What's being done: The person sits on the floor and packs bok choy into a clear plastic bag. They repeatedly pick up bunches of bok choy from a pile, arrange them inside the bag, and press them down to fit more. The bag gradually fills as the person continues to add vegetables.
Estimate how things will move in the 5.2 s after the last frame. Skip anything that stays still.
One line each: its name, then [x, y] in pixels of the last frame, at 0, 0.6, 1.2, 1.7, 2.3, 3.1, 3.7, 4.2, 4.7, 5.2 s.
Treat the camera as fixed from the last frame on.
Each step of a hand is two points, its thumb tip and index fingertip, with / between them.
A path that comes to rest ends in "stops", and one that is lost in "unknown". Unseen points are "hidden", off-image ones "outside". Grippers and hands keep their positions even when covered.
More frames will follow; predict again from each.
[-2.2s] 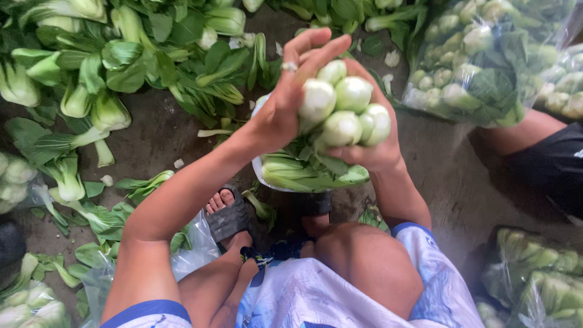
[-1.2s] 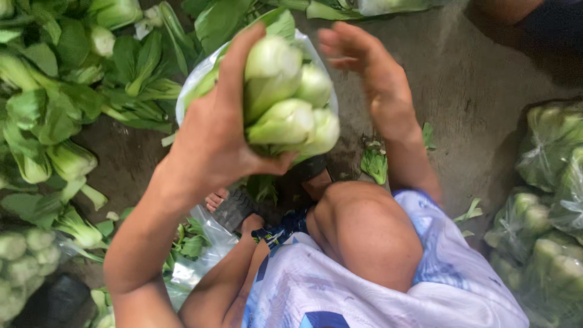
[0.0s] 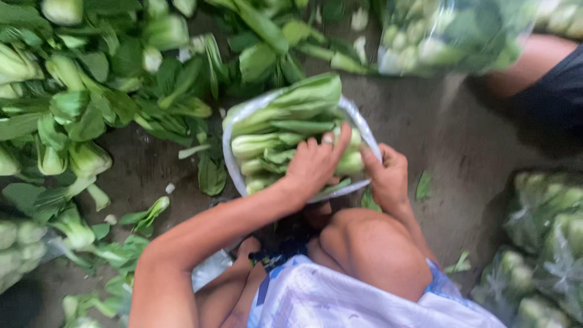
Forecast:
open clear plastic bag of bok choy: [296, 141] [281, 136] [267, 121] stops
bunch of bok choy: [332, 155] [326, 140] [276, 141] stops
bunch of small bok choy: hidden hidden hidden hidden [118, 148] [161, 136] [156, 147] [114, 135] [13, 116] outside
left hand: [332, 180]/[343, 123] [336, 168]/[349, 107] [184, 111]/[173, 92] [208, 94]/[205, 76] [182, 134]/[174, 116] [224, 128]/[211, 112] [187, 133]/[189, 122] [158, 120]/[133, 97] [112, 122]/[87, 48] [135, 164]/[65, 0]
right hand: [365, 151]/[365, 162] [381, 104]/[353, 87] [385, 66]/[375, 59] outside [199, 33]/outside [226, 19]/outside outside [187, 24]/outside [168, 126]/[60, 42] [194, 119]/outside

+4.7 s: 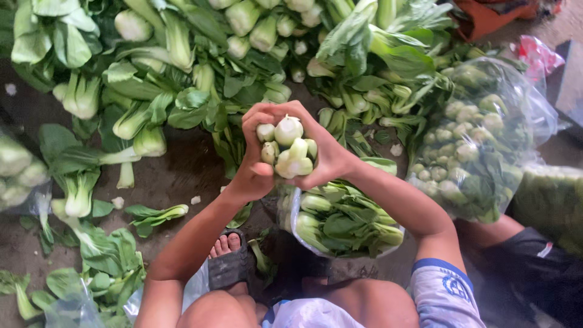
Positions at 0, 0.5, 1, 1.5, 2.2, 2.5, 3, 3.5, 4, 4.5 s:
open clear plastic bag of bok choy: [344, 213] [344, 213] [344, 213] [344, 213] [336, 225] [343, 214] [341, 213] stops
bunch of small bok choy: [287, 148] [421, 178] [458, 212] [366, 200] [359, 211] [359, 199] stops
left hand: [268, 162]/[272, 112] [339, 208]/[347, 111] [377, 212]/[422, 148] [349, 217]/[366, 165] [361, 229]/[357, 189] [366, 222]/[367, 178] [329, 175]/[324, 168] [314, 129]/[300, 122] [266, 141]/[246, 136] [267, 141]/[255, 140]
right hand: [290, 181]/[270, 105] [334, 189]/[387, 119] [416, 219]/[424, 178] [364, 197]/[360, 191] [377, 198]/[382, 196] [383, 191]/[394, 189] [385, 201]/[392, 182] [395, 194]/[404, 185] [315, 119]/[306, 108] [313, 110]/[314, 92]

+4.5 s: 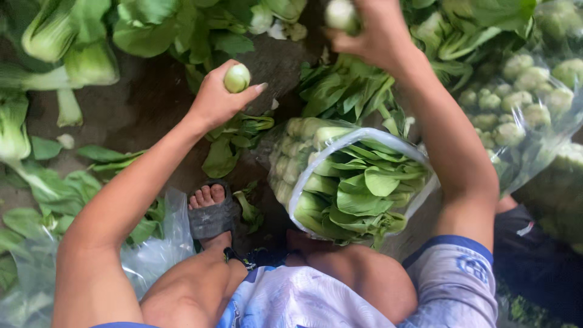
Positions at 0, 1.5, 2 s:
bunch of bok choy: [237, 80] [301, 52] [423, 95]
left hand: [274, 75]/[257, 69] [321, 65]/[323, 15] [385, 121]/[399, 34]
right hand: [343, 35]/[350, 4] [372, 81]/[411, 58] [407, 124]/[511, 90]

